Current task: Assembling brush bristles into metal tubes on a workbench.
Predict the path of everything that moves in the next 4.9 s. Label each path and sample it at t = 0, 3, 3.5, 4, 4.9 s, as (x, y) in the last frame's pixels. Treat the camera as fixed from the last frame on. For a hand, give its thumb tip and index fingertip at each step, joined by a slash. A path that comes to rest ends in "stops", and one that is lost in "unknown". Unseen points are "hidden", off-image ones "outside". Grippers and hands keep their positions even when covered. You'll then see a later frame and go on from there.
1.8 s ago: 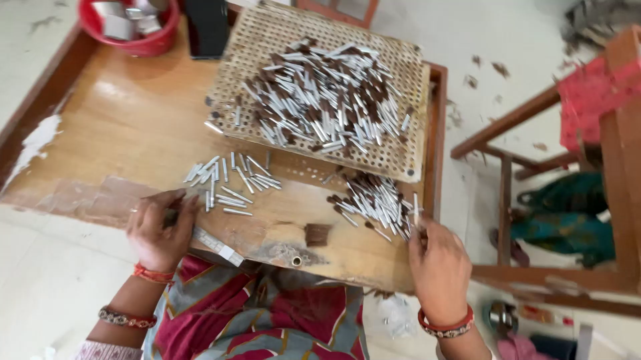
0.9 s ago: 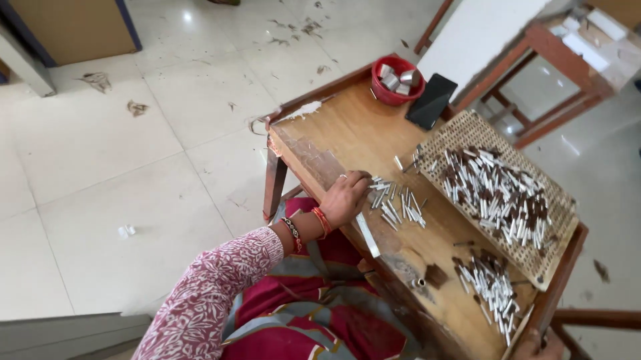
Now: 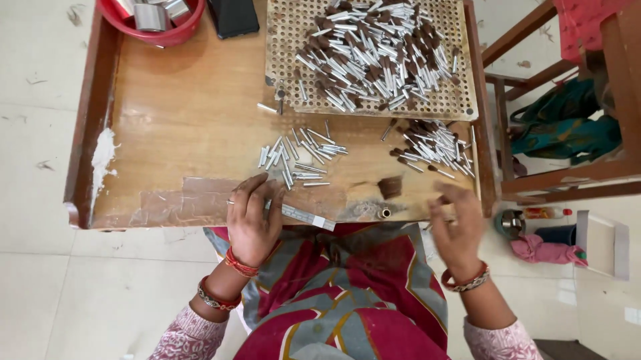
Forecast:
steel ruler: (298, 214) (267, 228) stops
bundle of brown bristles: (391, 187) (391, 187) (373, 205) (372, 216) (379, 219)
left hand: (277, 193)/(271, 186) outside (337, 252)/(348, 229) (333, 220)/(348, 205) (373, 239)/(358, 198)

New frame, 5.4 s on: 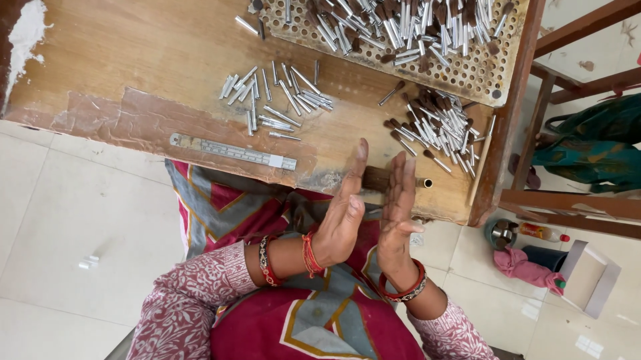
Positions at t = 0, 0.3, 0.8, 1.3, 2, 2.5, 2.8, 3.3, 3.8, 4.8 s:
bundle of brown bristles: (377, 179) (373, 180) (367, 179) (372, 163) (376, 158) stops
small tuft of brown bristles: hidden hidden hidden (376, 186) (370, 185) (373, 190) (374, 188) (368, 193) (339, 187) (388, 215)
left hand: (358, 198)/(360, 147) (366, 191)/(368, 146) (367, 191)/(370, 176) (362, 175)/(366, 168) (358, 213)/(358, 158) (373, 175)/(400, 121) (371, 174)/(404, 123) (374, 158)/(404, 122) (349, 191)/(347, 174) (382, 217)/(385, 219)
right hand: (423, 230)/(415, 160) (391, 192)/(389, 172) (378, 187)/(377, 177) (385, 192)/(386, 186) (409, 241)/(416, 169) (384, 204)/(378, 190) (382, 199)/(378, 190) (376, 202)/(376, 190) (373, 202)/(372, 196) (394, 223)/(397, 213)

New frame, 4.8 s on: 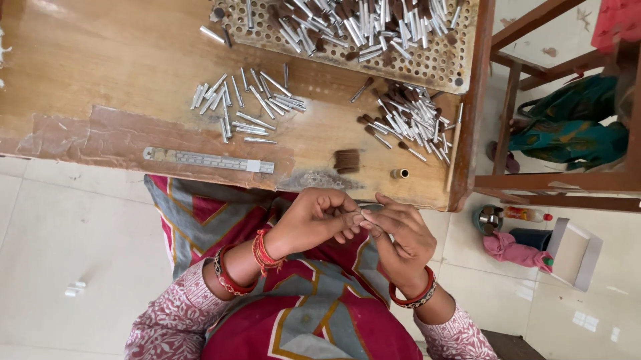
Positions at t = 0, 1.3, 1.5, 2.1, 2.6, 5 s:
small brass cup mould: (401, 174) (347, 203) (342, 204) (332, 210) (329, 221) (350, 184)
small tuft of brown bristles: (361, 215) (335, 204) (332, 207) (344, 209) hidden hidden
left hand: (356, 218)/(359, 220) (332, 208)/(335, 194) (328, 212)/(332, 198) (324, 217)/(321, 194) (320, 230)/(316, 199) (334, 223)/(322, 190)
right hand: (367, 222)/(368, 212) (359, 207)/(359, 199) (351, 212)/(353, 199) (338, 227)/(342, 201) (338, 236)/(343, 210) (354, 185)/(360, 177)

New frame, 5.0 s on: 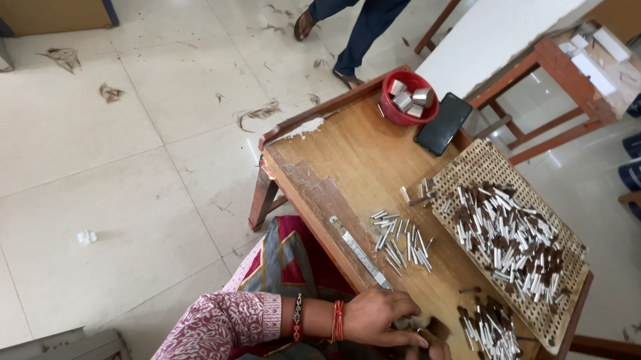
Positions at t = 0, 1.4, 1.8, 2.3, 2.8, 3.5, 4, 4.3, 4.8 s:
small brass cup mould: (419, 332) (426, 327) (429, 328) (429, 324) (426, 320) stops
small tuft of brown bristles: hidden hidden hidden (423, 328) (419, 324) (415, 345) (412, 350) (405, 346) (403, 352)
left hand: (416, 348)/(411, 318) (427, 340)/(423, 317) (430, 342)/(425, 320) (417, 331)/(419, 318) (412, 329)/(418, 318) (407, 338)/(410, 349) (402, 341)/(402, 347) (399, 339)/(400, 342) (400, 352)/(399, 356)
right hand: (409, 339)/(418, 334) (421, 345)/(426, 329) (421, 346)/(427, 330) (418, 344)/(427, 330) (419, 331)/(424, 320) (421, 353)/(422, 345) (424, 357)/(423, 348) outside/(411, 348) outside/(413, 350)

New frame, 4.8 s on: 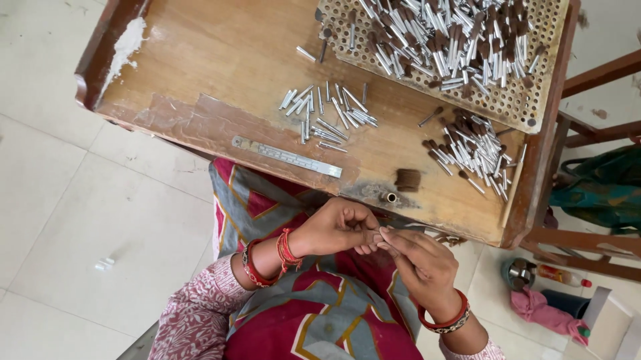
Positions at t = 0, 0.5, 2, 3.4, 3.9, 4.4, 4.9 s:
small tuft of brown bristles: (379, 236) (400, 237) (394, 240) (400, 240) (398, 238) (400, 232) (398, 229)
left hand: (377, 236)/(378, 239) (341, 133)/(342, 131) (377, 226)/(377, 225) (376, 225)/(374, 221) stops
right hand: (388, 245)/(385, 232) (405, 240)/(405, 229) (399, 241)/(402, 234) (387, 240)/(395, 216) (398, 244)/(401, 225) (393, 249)/(413, 225) (392, 250)/(408, 220)

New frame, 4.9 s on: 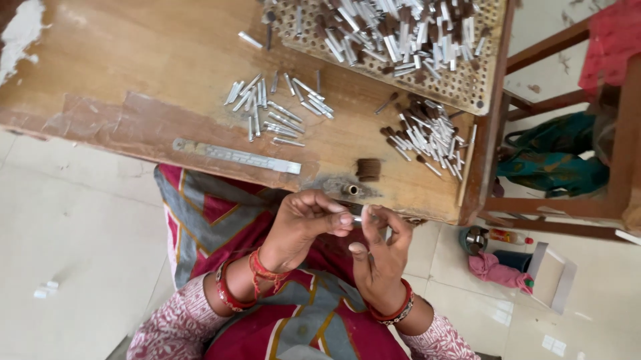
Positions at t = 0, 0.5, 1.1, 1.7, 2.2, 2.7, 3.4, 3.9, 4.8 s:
thin wooden stick: (467, 165) (467, 165) (483, 159) (389, 230) (369, 236) (378, 261) hidden hidden hidden
small tuft of brown bristles: (364, 220) (360, 225) (359, 218) (372, 222) (372, 212) (373, 205) (447, 211) (430, 210) (429, 214)
silver metal tube: (354, 218) (347, 217) (345, 209) (365, 211) (346, 214) (374, 218) (433, 221) (416, 220) (415, 224)
silver metal tube: hidden hidden hidden (353, 216) (333, 208) (350, 223) (369, 243) (374, 254) (372, 259)
left hand: (342, 217)/(340, 212) (341, 223)/(343, 210) (340, 212)/(340, 203) (349, 223)/(352, 210) (335, 219)/(329, 211) (352, 234)/(346, 224) (365, 253)/(360, 247) (369, 262)/(366, 254) (369, 266)/(364, 257)
right hand: (359, 241)/(373, 210) (405, 214)/(417, 203) (475, 185)/(491, 185) (400, 245)/(396, 236) (375, 250)/(367, 241) (375, 238)/(372, 225) (430, 228)/(430, 221) (417, 228)/(421, 221) (415, 229)/(421, 221)

